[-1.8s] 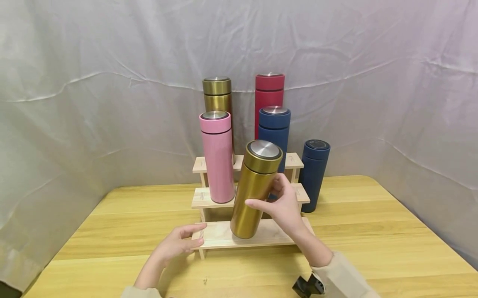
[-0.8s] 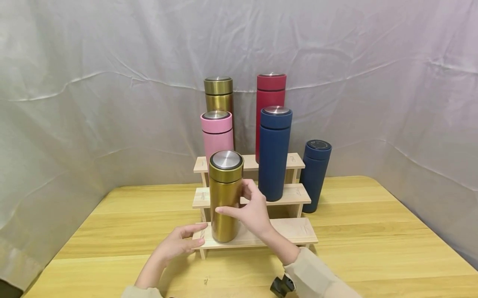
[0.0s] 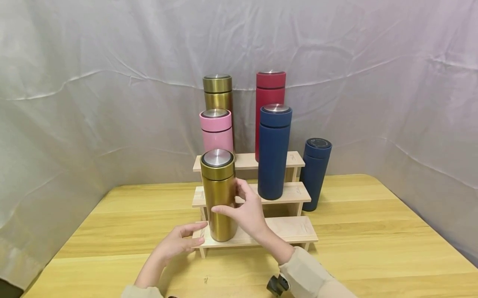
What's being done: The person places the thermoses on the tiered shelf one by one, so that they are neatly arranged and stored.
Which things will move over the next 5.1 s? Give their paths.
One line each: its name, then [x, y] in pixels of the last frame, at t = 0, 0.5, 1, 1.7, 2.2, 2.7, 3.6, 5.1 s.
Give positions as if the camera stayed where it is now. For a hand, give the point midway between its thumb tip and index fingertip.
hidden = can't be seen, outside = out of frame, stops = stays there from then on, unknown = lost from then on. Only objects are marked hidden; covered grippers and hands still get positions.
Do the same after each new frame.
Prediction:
right hand: [221, 194] [220, 191] [221, 192] [242, 189] [256, 184] [276, 175] [320, 158] [324, 162]

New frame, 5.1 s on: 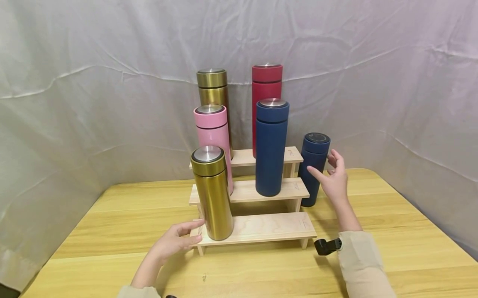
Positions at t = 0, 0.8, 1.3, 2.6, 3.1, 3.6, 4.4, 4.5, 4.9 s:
navy thermos with black top: [312, 170] [312, 170] [313, 169] [316, 172] [316, 172] [320, 170] [327, 172] [328, 174] [333, 178]
right hand: [323, 158] [319, 162] [318, 164] [320, 166] [319, 165] [323, 163] [332, 164] [333, 165] [337, 169]

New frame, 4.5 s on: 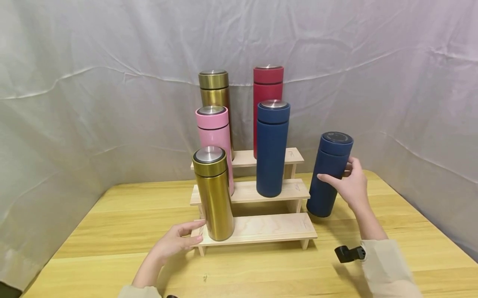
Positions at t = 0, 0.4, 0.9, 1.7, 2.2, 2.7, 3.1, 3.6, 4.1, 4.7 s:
navy thermos with black top: [329, 175] [333, 178] [337, 182] [338, 188] [319, 194] [300, 192] [286, 191] [280, 191] stops
right hand: [334, 166] [338, 170] [342, 175] [342, 179] [323, 183] [302, 184] [289, 186] [282, 185] [280, 182] [284, 184]

